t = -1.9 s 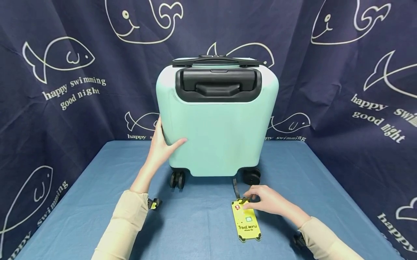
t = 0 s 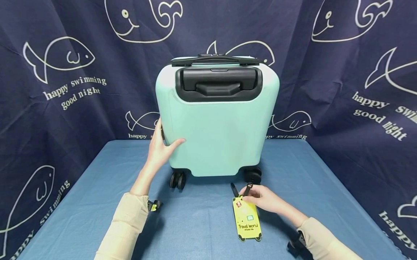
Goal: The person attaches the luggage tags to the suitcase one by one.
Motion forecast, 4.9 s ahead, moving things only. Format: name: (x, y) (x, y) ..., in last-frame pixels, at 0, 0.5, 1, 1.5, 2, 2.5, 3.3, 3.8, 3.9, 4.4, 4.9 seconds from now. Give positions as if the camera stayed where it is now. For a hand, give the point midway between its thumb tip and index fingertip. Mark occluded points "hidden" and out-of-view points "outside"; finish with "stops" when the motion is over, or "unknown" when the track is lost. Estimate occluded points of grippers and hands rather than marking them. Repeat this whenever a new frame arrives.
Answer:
yellow luggage tag with black strap: (246, 218) (248, 214) (253, 204) (257, 194) (257, 184) (261, 170) (266, 153) (265, 140) (265, 136) (262, 123) (255, 105)
right hand: (245, 198) (249, 197) (255, 188) (261, 178) (263, 164) (268, 148) (272, 129) (274, 115) (273, 112) (268, 98) (260, 80)

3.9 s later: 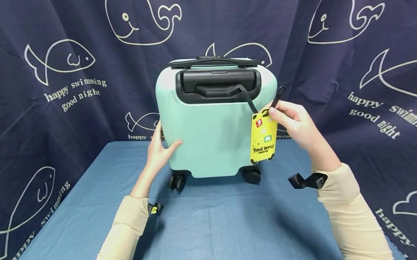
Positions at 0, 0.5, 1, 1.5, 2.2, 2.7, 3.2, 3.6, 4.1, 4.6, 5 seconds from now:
yellow luggage tag with black strap: (263, 136) (260, 123) (254, 105) (251, 95) (248, 86) (242, 82) (240, 80) (237, 78) stops
right hand: (271, 112) (266, 99) (258, 82) (253, 72) (245, 63) (241, 60) (235, 55) (234, 53) (233, 55) stops

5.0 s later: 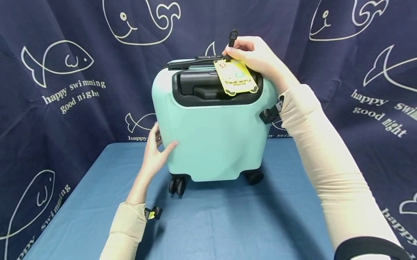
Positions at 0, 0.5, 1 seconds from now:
left hand: (171, 130) (155, 116) (147, 79)

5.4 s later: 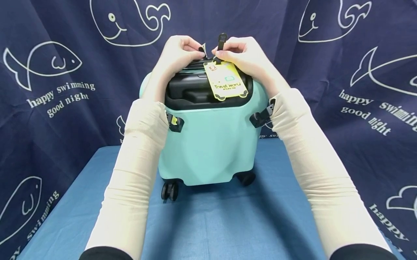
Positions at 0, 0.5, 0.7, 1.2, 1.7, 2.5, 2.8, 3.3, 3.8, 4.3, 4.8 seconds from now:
left hand: (207, 51) (206, 49) (204, 47) (202, 40) (206, 42) (204, 49) (204, 50) (205, 53) (206, 52) (210, 53) (210, 54)
right hand: (221, 54) (221, 53) (222, 53) (220, 53) (220, 53) (221, 43) (217, 40) (217, 38) (215, 41) (214, 42) (214, 45)

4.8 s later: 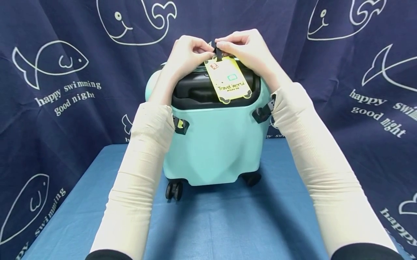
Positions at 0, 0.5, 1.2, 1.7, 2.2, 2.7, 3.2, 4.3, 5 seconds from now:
yellow luggage tag with black strap: (227, 80) (228, 81) (227, 81) (224, 81) (222, 81) (222, 81) (222, 80) (221, 81) (213, 80)

